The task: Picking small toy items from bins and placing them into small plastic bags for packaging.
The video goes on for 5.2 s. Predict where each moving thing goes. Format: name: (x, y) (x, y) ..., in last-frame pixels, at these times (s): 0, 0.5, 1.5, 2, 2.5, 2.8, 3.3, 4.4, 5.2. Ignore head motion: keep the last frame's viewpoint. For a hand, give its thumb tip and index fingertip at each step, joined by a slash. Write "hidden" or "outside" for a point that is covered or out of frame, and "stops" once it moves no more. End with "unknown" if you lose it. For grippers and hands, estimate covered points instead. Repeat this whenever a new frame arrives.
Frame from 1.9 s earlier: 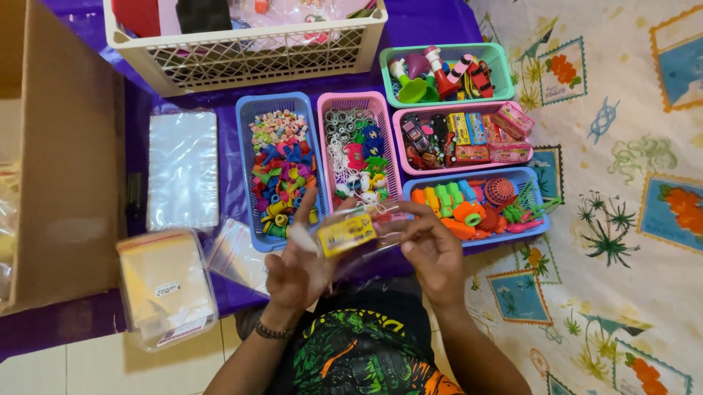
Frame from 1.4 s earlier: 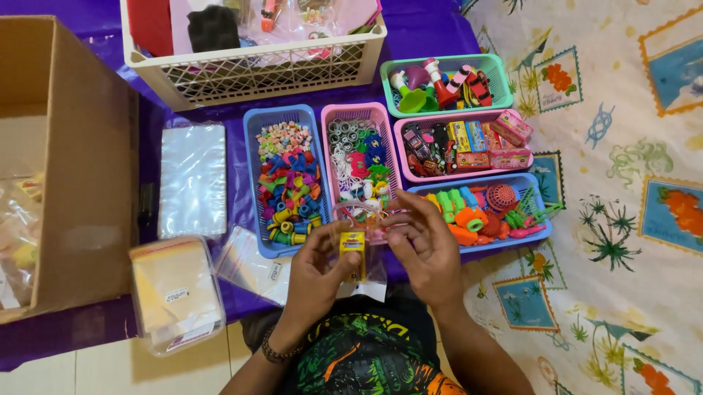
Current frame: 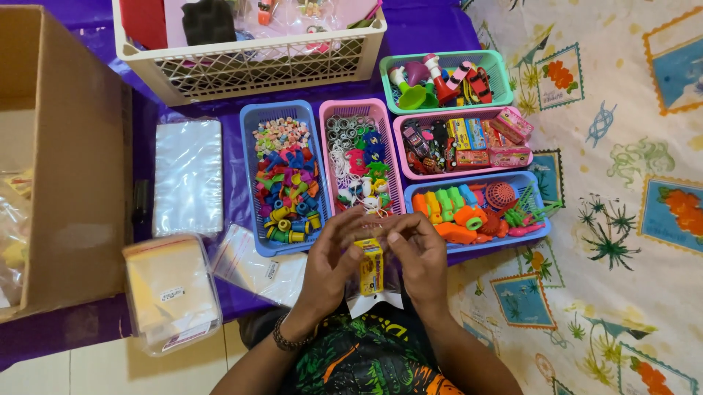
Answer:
small yellow toy box: (370, 267) (371, 266) (367, 278) (370, 287) (375, 286) (370, 287) (365, 286) (341, 278) (340, 278)
clear plastic bag with white header: (372, 274) (374, 272) (368, 285) (370, 293) (372, 297) (369, 294) (363, 295) (345, 283) (345, 282)
left hand: (360, 248)/(360, 207) (358, 227)/(373, 216) (376, 242)/(375, 238) (375, 250)/(376, 247) (378, 259)/(377, 254) (376, 252)/(377, 244) (370, 252)/(372, 244) (344, 243)/(349, 234) (345, 245)/(345, 234)
right hand: (390, 232)/(394, 236) (389, 237)/(392, 214) (369, 242)/(384, 200) (381, 230)/(387, 219) (374, 237)/(375, 228) (387, 229)/(383, 222) (369, 240)/(368, 240) (403, 279)/(386, 265) (377, 261)/(374, 248)

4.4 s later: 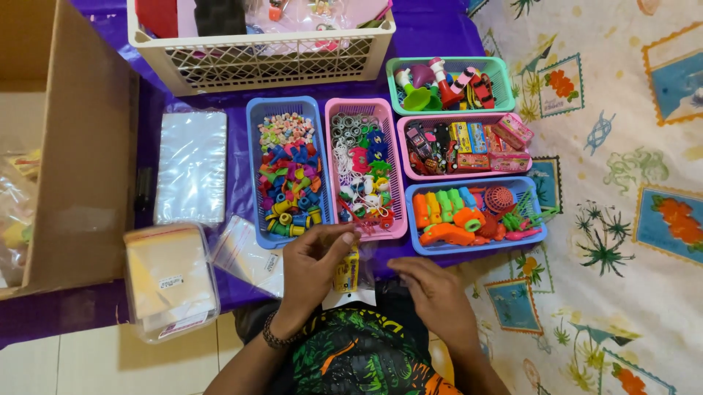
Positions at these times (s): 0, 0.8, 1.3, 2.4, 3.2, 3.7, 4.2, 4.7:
small yellow toy box: (347, 271) (345, 271) (331, 262) (336, 263) (352, 264) (355, 278) (355, 288) (352, 285)
clear plastic bag with white header: (350, 275) (349, 276) (337, 269) (342, 270) (358, 270) (361, 284) (363, 296) (358, 292)
left hand: (352, 236)/(356, 228) (352, 238)/(351, 228) (327, 229)/(329, 219) (332, 230)/(336, 220) (326, 232)/(335, 217) (318, 241)/(326, 227) (318, 258)/(323, 247) (306, 320)/(331, 304)
right hand: (405, 276)/(390, 261) (381, 257)/(379, 244) (400, 295)/(367, 279) (393, 276)/(388, 270) (374, 231)/(372, 216) (369, 220)/(367, 218) (379, 235)/(376, 241) (414, 275)/(394, 271)

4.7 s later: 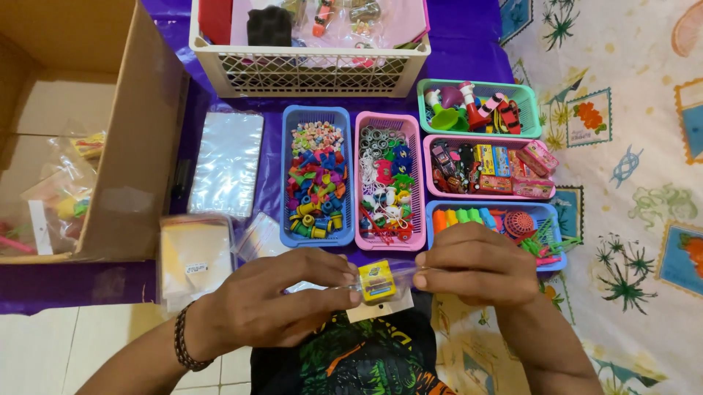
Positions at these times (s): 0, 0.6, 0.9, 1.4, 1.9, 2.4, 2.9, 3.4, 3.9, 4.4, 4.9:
small yellow toy box: (377, 281) (348, 255) (311, 258) (282, 291) (302, 299) (319, 307) (336, 295) (344, 269) (390, 254) (356, 267) (343, 257)
clear plastic bag with white header: (381, 287) (359, 259) (313, 275) (284, 298) (312, 295) (329, 309) (346, 302) (343, 278) (386, 264) (353, 277) (345, 264)
left hand: (332, 307)/(356, 296) (348, 298)/(328, 268) (292, 281)/(295, 262) (258, 299)/(257, 280) (306, 296)/(303, 282) (321, 301)/(320, 283) (304, 292)/(319, 269) (323, 250)/(323, 249) (317, 268)/(318, 269) (360, 251)/(354, 231) (329, 225)/(336, 227)
right hand: (436, 278)/(417, 273) (392, 274)/(391, 254) (356, 251)/(350, 252) (321, 271)/(319, 265) (319, 286)/(310, 268) (332, 279)/(329, 278) (347, 255)/(353, 249) (366, 233)/(371, 211) (389, 217)/(395, 222) (354, 221)/(359, 227) (364, 223)/(376, 198)

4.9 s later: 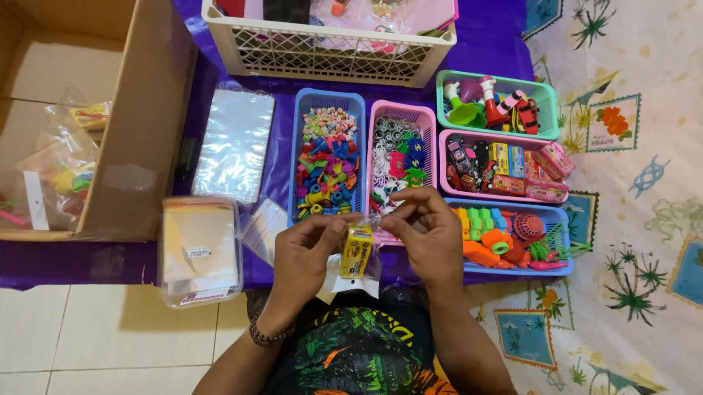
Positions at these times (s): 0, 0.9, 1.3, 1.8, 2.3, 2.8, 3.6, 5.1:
small yellow toy box: (356, 252) (185, 212) (43, 152) (73, 168) stops
clear plastic bag with white header: (358, 260) (191, 217) (67, 157) (68, 180) stops
left hand: (345, 220)/(352, 221) (135, 215)/(133, 207) (92, 213)/(78, 201) (112, 213)/(88, 202) (216, 229)/(209, 215) (372, 230)/(379, 221) (385, 248)/(391, 240) (322, 274)/(321, 270)
right hand: (380, 220)/(394, 194) (208, 227)/(206, 197) (89, 162)/(56, 144) (141, 197)/(54, 175) (360, 244)/(343, 233) (409, 243)/(405, 230) (417, 184)/(415, 176) (340, 279)/(333, 273)

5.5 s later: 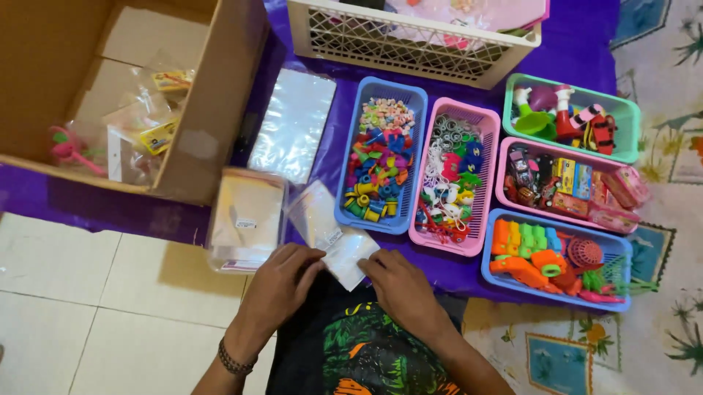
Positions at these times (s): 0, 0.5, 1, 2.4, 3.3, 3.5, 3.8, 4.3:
clear plastic bag with white header: (333, 236) (333, 236) (333, 236) (343, 235) (437, 299) (435, 304) (408, 238) (415, 232)
left hand: (324, 267)/(322, 254) (358, 284)/(360, 264) (353, 269)/(351, 263) (355, 278)/(367, 263) (350, 263)/(369, 240) (415, 277)/(426, 249) (406, 236)/(408, 234) (398, 257)/(401, 219)
right hand: (372, 276)/(361, 265) (370, 274)/(368, 264) (374, 271)/(361, 253) (383, 267)/(373, 265) (465, 246)/(471, 241) (443, 249)/(445, 234) (456, 288)/(460, 224) (447, 257)/(445, 264)

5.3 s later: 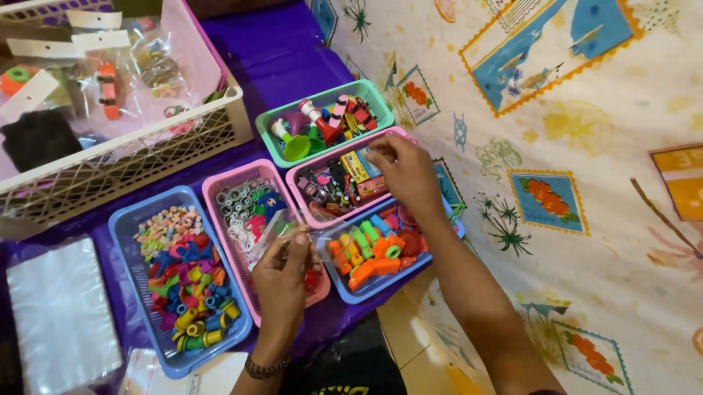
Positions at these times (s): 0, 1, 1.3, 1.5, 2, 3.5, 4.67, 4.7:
clear plastic bag with white header: (292, 238) (235, 274) (196, 331) (208, 335) (241, 321) (283, 347) (283, 358) (283, 359)
red and brown toy skateboard: hidden (353, 198) (311, 306) (292, 320) (264, 322) (286, 350) (287, 357) (287, 358)
left hand: (302, 237)/(310, 228) (264, 277)/(264, 264) (234, 337)/(231, 329) (245, 339)/(232, 317) (264, 330)/(249, 297) (256, 334)/(263, 310) (271, 318)/(278, 310) (269, 316)/(278, 311)
right hand: (369, 153)/(369, 150) (362, 199)/(356, 197) (328, 311)/(334, 302) (307, 324)/(312, 312) (298, 308)/(312, 308) (290, 311)/(302, 260) (294, 306)/(304, 270) (297, 301)/(307, 269)

